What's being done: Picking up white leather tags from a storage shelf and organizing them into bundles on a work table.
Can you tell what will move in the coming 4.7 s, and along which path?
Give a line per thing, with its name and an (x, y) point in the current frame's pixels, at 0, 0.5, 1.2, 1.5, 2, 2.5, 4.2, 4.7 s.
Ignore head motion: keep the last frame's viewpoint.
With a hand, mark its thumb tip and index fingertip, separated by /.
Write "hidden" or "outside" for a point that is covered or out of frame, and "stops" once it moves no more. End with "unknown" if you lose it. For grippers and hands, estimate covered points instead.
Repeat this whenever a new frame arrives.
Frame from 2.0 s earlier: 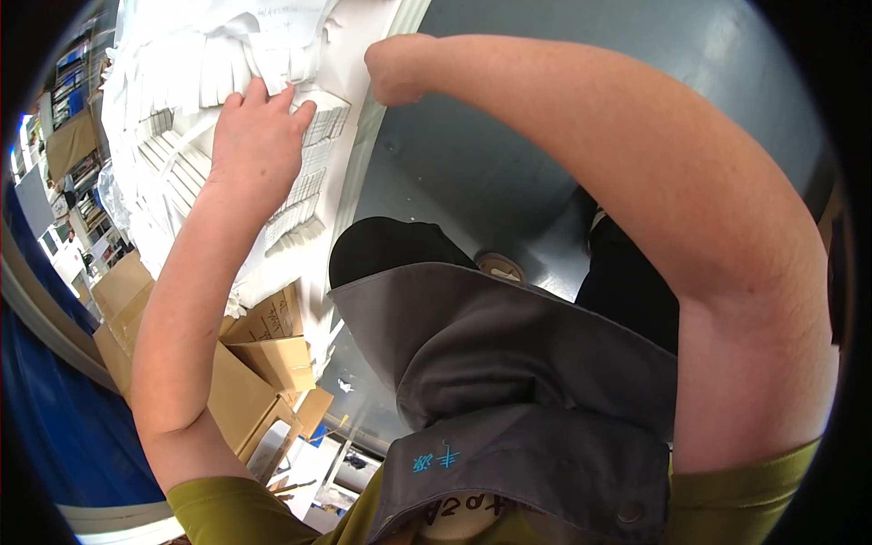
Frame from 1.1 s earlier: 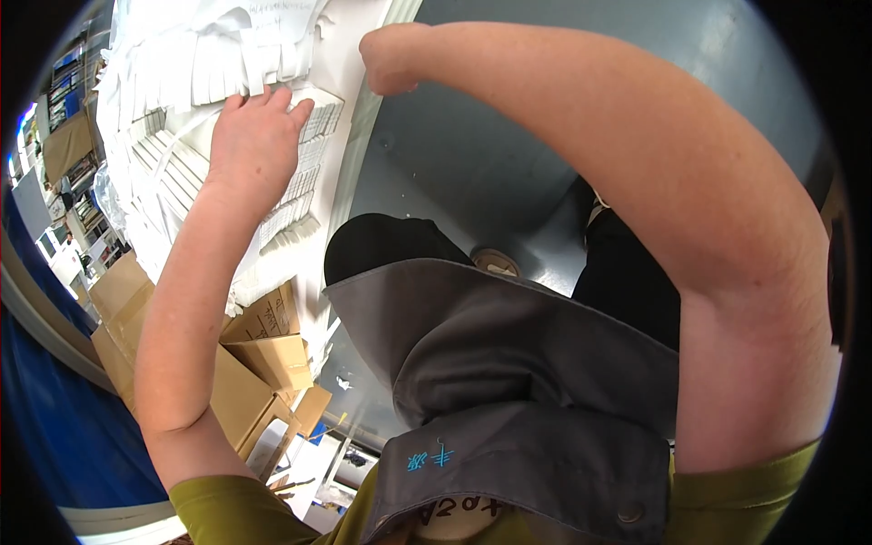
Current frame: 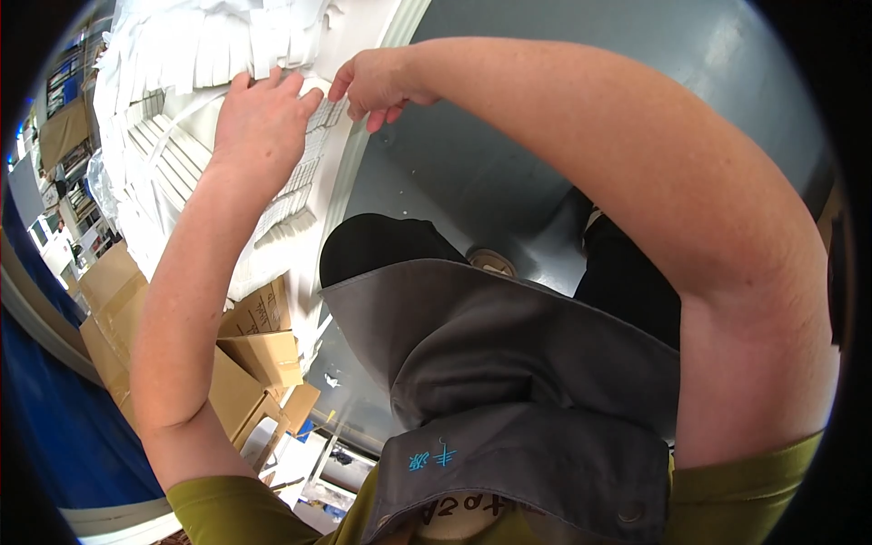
thick stack of white leather tags: (322, 112) (322, 112) (322, 112) (322, 112) (322, 112) (322, 112) (245, 126) (262, 122)
left hand: (284, 116)/(307, 96) (287, 114)/(303, 101) (284, 115)/(305, 98) (282, 116)/(306, 97) (278, 114)/(307, 94) (169, 151)/(170, 131) (202, 164)/(212, 148) (199, 157)/(201, 127)
right hand: (353, 118)/(338, 106) (354, 110)/(342, 99) (339, 115)/(329, 101) (336, 118)/(324, 105) (334, 116)/(321, 110) (323, 111)/(329, 103) (226, 120)/(270, 117) (279, 126)/(308, 125)

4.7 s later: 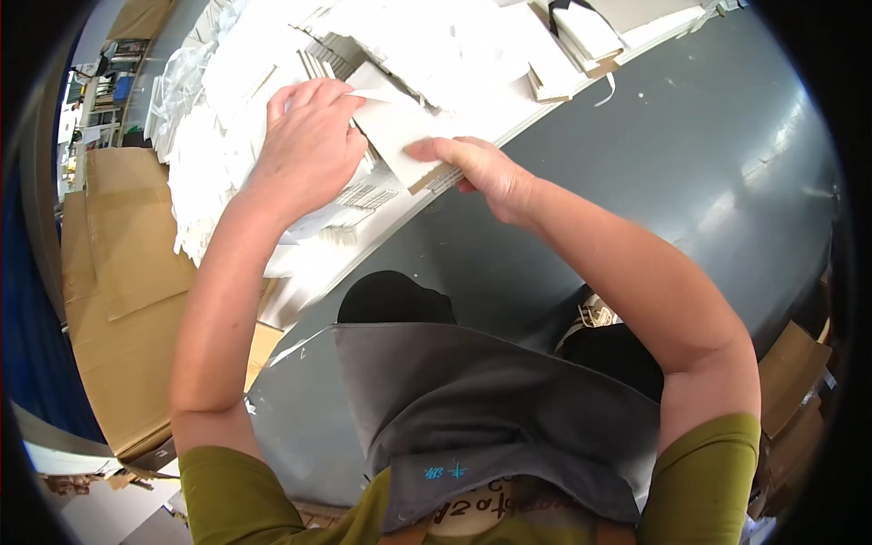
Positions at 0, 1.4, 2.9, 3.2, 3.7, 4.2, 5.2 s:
thick stack of white leather tags: (399, 136) (694, 157) (628, 17) (628, 17) (628, 17) (628, 17) hidden
left hand: (347, 125)/(355, 102) (359, 133)/(359, 108) (374, 140)/(370, 106) (372, 136)/(360, 104) (378, 128)/(357, 100) (381, 130)/(362, 96) (362, 134)/(356, 99)
right hand: (422, 150)/(422, 162) (741, 201)/(696, 158) (671, 5)/(666, 11) (542, 120)/(528, 125) (408, 147)/(442, 152) (413, 144)/(443, 149) (422, 141)/(435, 144)

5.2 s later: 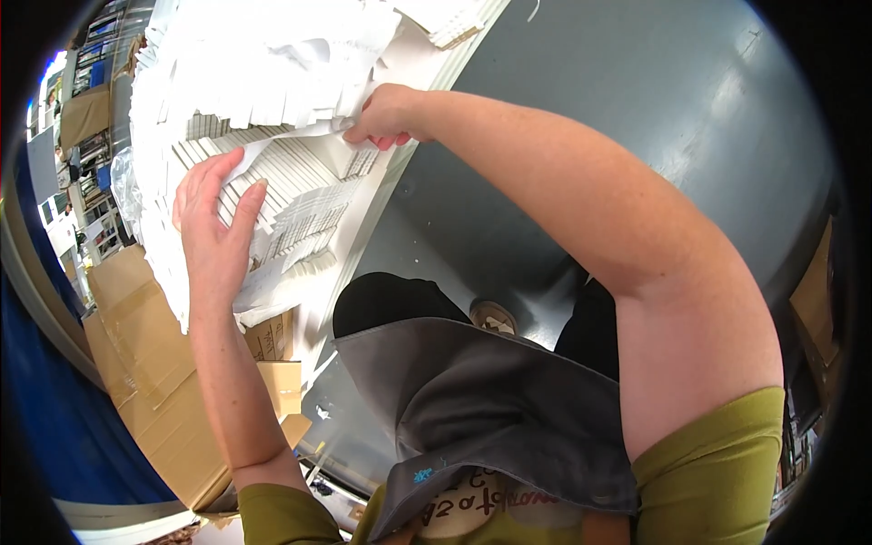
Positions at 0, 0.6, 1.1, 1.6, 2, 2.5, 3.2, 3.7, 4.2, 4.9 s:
right hand: (348, 144)/(367, 139) (353, 144)/(368, 138) (356, 152)/(367, 141) (356, 151)/(368, 141) (361, 151)/(369, 141) (363, 148)/(365, 141) (369, 147)/(366, 143) (381, 149)/(368, 145) (320, 148)/(360, 140) (331, 161)/(365, 139)

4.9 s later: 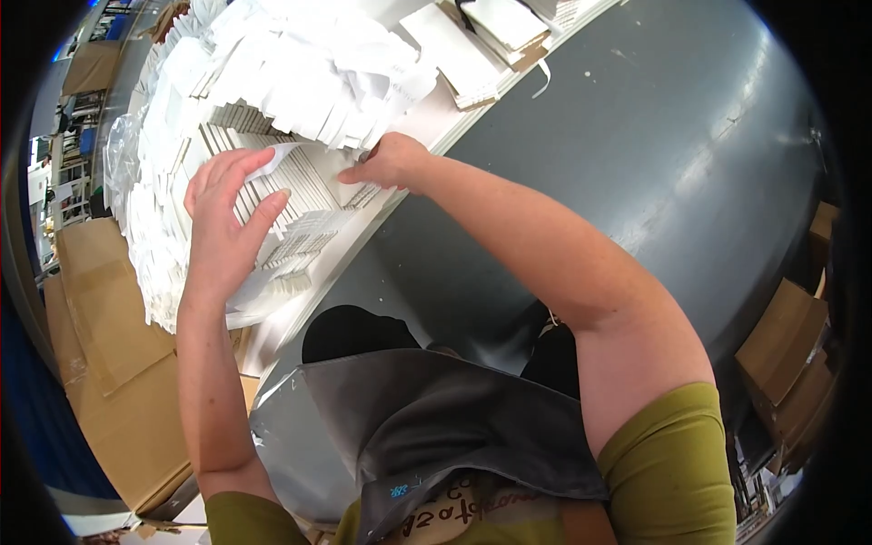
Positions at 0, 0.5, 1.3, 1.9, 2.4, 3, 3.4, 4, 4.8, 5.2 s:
left hand: (282, 198)/(271, 157) (285, 194)/(272, 156) (277, 195)/(268, 158) (258, 172)/(261, 155) (253, 172)/(254, 159) (256, 171)/(260, 159) (255, 171)/(258, 158) (253, 163)/(258, 143) outside outside
right hand: (338, 186)/(369, 174) (343, 174)/(373, 170) (341, 176)/(370, 174) (343, 173)/(373, 173) (342, 172)/(374, 174) (343, 180)/(379, 179) (342, 183)/(373, 179) (381, 198)/(401, 182) outside/(565, 14) outside/(548, 10)

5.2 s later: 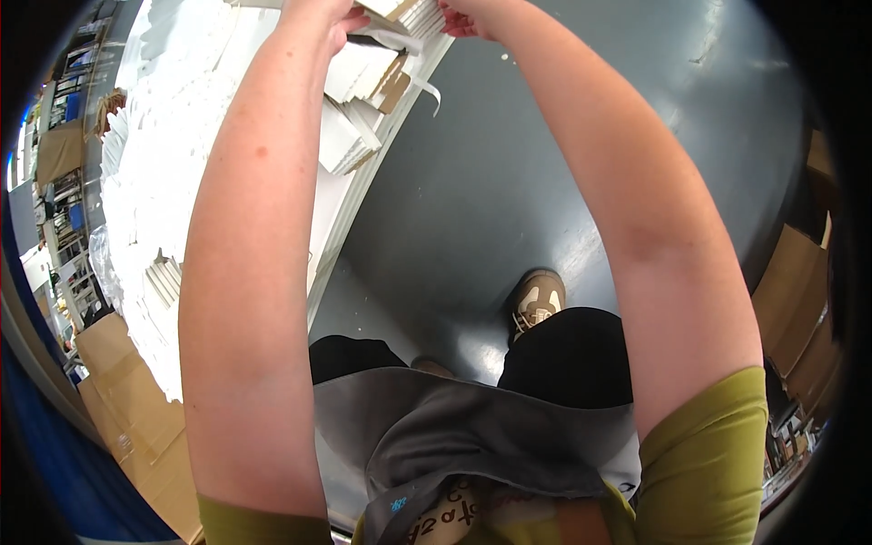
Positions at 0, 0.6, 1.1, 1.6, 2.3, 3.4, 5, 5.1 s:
thick stack of white leather tags: (405, 15) (423, 25) (475, 46) (436, 151) (360, 287) (360, 282) (367, 273) (368, 274)
left hand: outside outside outside (388, 196)/(406, 114) (345, 315)/(369, 258) (342, 327)/(368, 261) (352, 322)/(378, 257) (354, 321)/(378, 257)
right hand: outside/(426, 9) outside/(431, 0) outside (503, 161)/(520, 132) (423, 295)/(413, 261) (427, 301)/(415, 253) (416, 314)/(421, 224) (416, 316)/(421, 225)

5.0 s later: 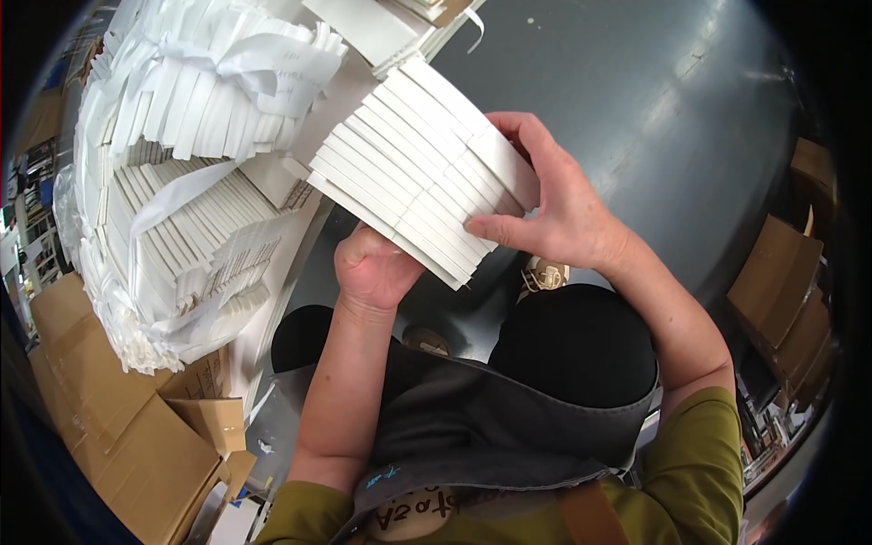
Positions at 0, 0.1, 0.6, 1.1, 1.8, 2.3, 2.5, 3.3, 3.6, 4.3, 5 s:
thick stack of white leather tags: (420, 170) (420, 171) (419, 167) (421, 165) (418, 168) (435, 175) (471, 176) outside outside outside hidden
thin stack of white leather tags: (371, 27) (371, 27) (371, 27) (371, 27) (371, 27) (371, 27) (371, 27) (371, 27) (373, 24) (428, 96) (400, 183)
left hand: (383, 240)/(417, 169) (385, 241)/(416, 170) (389, 241)/(419, 169) (394, 240)/(419, 168) (395, 230)/(421, 164) (435, 222)/(447, 163) (477, 207)/(482, 157) (373, 28)/(363, 50) (405, 23)/(392, 46) (444, 129)/(444, 111) (394, 238)/(446, 183)
right hand: (475, 224)/(486, 124) (475, 226)/(485, 125) (469, 229)/(481, 115) (469, 227)/(485, 112) (452, 229)/(475, 114) (471, 249)/(481, 131) (503, 235)/(512, 139) outside outside outside (471, 190)/(440, 152)

